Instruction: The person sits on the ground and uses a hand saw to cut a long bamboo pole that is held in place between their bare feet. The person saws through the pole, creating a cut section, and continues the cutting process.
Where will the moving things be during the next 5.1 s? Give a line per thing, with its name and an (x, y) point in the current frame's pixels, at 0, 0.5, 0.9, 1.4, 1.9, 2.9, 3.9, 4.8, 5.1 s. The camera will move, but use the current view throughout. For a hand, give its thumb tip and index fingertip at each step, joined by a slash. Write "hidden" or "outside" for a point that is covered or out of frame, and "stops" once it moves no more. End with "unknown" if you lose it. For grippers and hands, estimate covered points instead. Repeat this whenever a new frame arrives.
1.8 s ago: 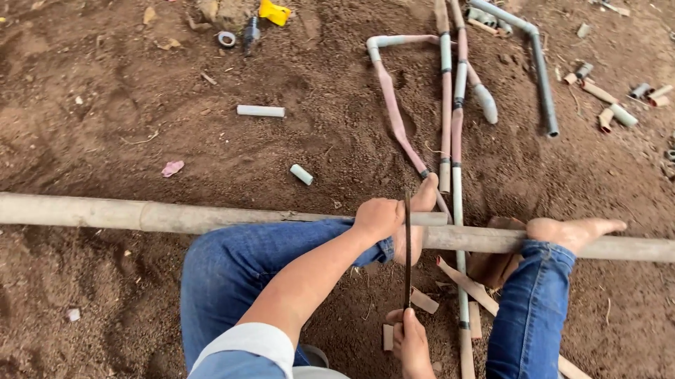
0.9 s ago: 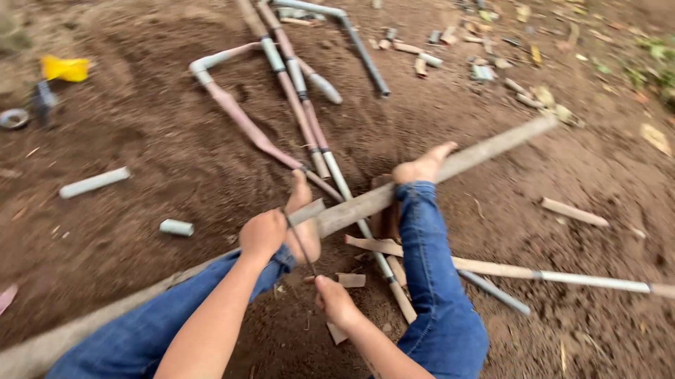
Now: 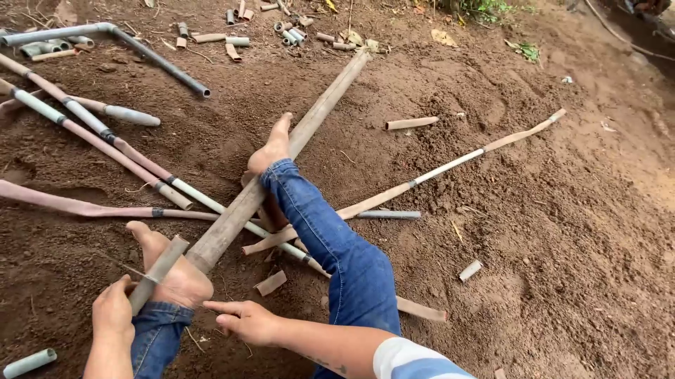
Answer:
thin hand saw blade: (158, 282) (189, 299) (196, 295) (173, 281) (180, 288) (162, 289) (176, 292) (192, 271) (191, 268)
short grey pipe piece: (156, 276) (177, 281) (179, 282) (169, 266) (162, 280) (156, 280) (163, 275) (180, 266) (173, 267)
left hand: (122, 278)/(136, 280) (144, 276)/(144, 265) (150, 278)/(146, 266) (149, 283)/(157, 283) (128, 290)/(138, 295) (121, 291)/(142, 301) (135, 284)/(150, 302) (144, 279)/(155, 290) (144, 274)/(152, 293)
right hand: (221, 320)/(205, 307) (239, 328)/(225, 313) (242, 326)/(230, 309) (222, 306)/(209, 297) (232, 308)/(220, 300) (213, 310)/(201, 302) (226, 318)/(215, 307) (236, 297)/(225, 284) (238, 296)/(229, 283)

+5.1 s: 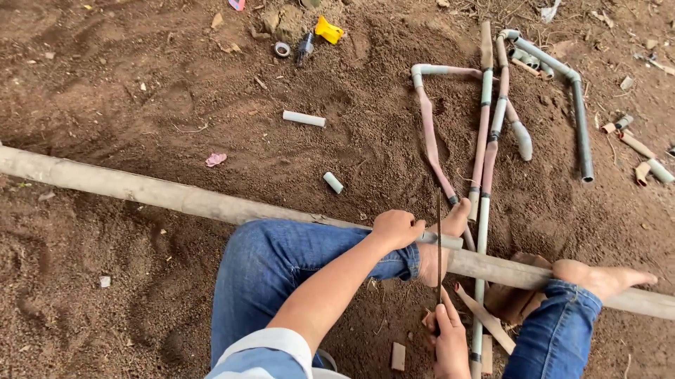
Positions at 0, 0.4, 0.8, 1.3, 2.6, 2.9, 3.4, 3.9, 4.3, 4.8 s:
thin hand saw blade: (439, 253) (429, 246) (415, 265) (414, 249) (409, 270) (409, 266) (416, 257) (416, 245) (413, 252) (417, 241)
short grey pipe piece: (433, 239) (426, 238) (423, 235) (420, 235) (416, 238) (402, 226) (397, 215) (410, 234) (419, 236) (421, 238)
left hand: (420, 222)/(404, 234) (408, 221)/(398, 239) (407, 216)/(400, 230) (403, 216)/(395, 231) (401, 228)/(392, 236) (388, 215)/(372, 223) (383, 200)/(369, 210) (397, 222)/(385, 228) (404, 227)/(395, 235) (408, 222)/(396, 235)
right hand: (440, 308)/(440, 290) (435, 300)/(431, 285) (422, 318)/(418, 299) (420, 299)/(418, 281) (413, 316)/(411, 298) (414, 321)/(411, 301) (421, 316)/(413, 297) (418, 305)/(411, 287) (416, 294)/(412, 277) (420, 302)/(418, 284)

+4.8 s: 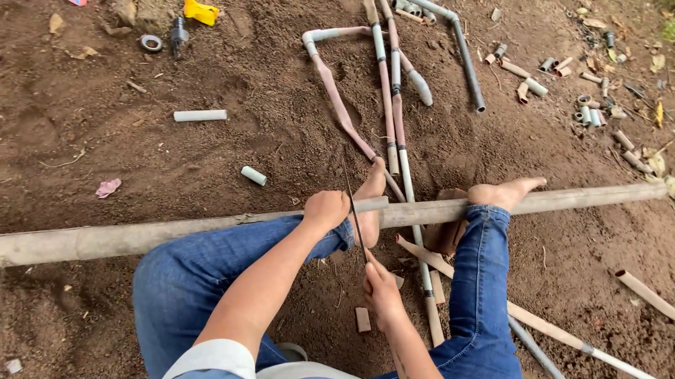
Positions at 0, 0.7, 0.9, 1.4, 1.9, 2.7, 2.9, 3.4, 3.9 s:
thin hand saw blade: (353, 211) (356, 212) (359, 230) (354, 215) (349, 207) (357, 241) (349, 207) stops
right hand: (368, 267)/(364, 250) (368, 259)/(364, 244) (370, 287)/(367, 269) (368, 264)/(363, 250) (364, 251)/(356, 236) (371, 291)/(367, 274) (364, 253)/(357, 239) (365, 257)/(360, 243) (365, 258)/(361, 244)

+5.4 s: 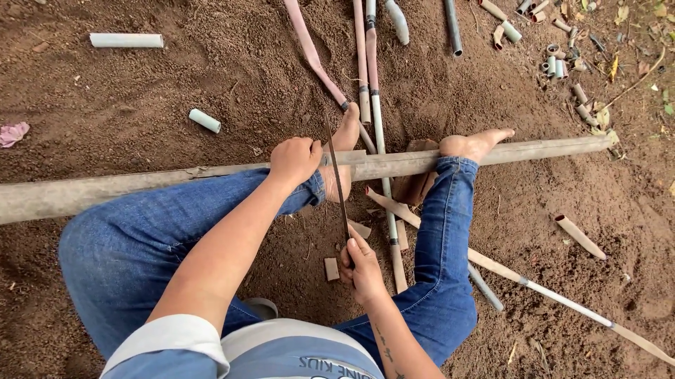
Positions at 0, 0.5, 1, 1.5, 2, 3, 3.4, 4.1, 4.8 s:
thin hand saw blade: (339, 186) (332, 180) (329, 184) (332, 193) (328, 182) (322, 180) (320, 193) (316, 174) (316, 166)
short grey pipe piece: (334, 158) (335, 159) (333, 156) (330, 159) (329, 155) (322, 161) stops
left hand: (316, 142)/(313, 156) (318, 147)/(308, 159) (315, 146)/(308, 159) (309, 146)/(302, 166) (307, 139)/(306, 160) (303, 150)/(293, 164) stops
right hand: (354, 240)/(347, 223) (345, 228)/(341, 213) (338, 240)/(335, 221) (343, 247)/(338, 229) (340, 239)/(337, 222) (334, 235)/(330, 216) (333, 248)/(327, 229) (329, 229)/(325, 211) (324, 205)/(320, 191)

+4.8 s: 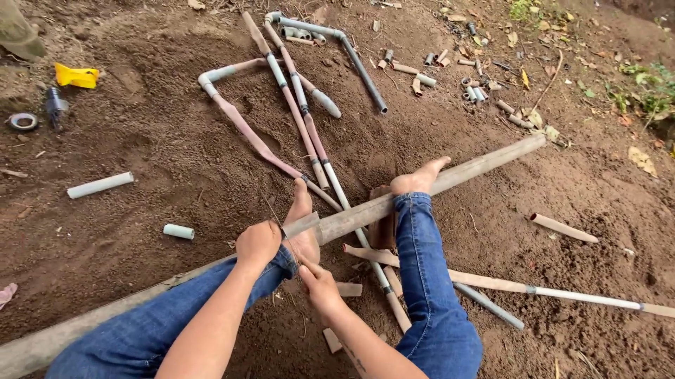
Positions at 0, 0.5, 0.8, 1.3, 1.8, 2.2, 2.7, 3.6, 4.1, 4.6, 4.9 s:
thin hand saw blade: (286, 237) (285, 239) (292, 259) (292, 251) (306, 256) (297, 241) (295, 238) (298, 249) (302, 260) (301, 262) (298, 258)
right hand: (302, 269)/(296, 257) (302, 273)/(296, 261) (316, 309)/(310, 291) (314, 298)/(308, 282) (333, 307)/(325, 293) (317, 283)/(312, 268) (314, 277)/(309, 263) (321, 296)/(315, 280) (324, 307)/(318, 291) (324, 318)/(320, 300) (321, 310)/(316, 293)

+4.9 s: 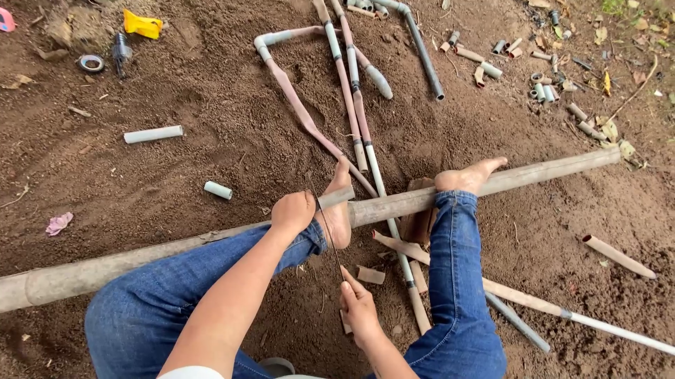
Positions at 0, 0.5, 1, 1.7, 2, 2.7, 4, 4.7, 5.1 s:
thin hand saw blade: (328, 232) (332, 236) (346, 227) (334, 221) (333, 223) (331, 233) (325, 215) (335, 234) (326, 215)
right hand: (343, 286)/(340, 269) (349, 288)/(337, 281) (359, 287)/(355, 283) (360, 274)/(353, 261) (359, 271)/(349, 259) (353, 280)/(346, 267) (346, 258)/(338, 245) (353, 287)/(348, 270) (346, 261)/(339, 249)

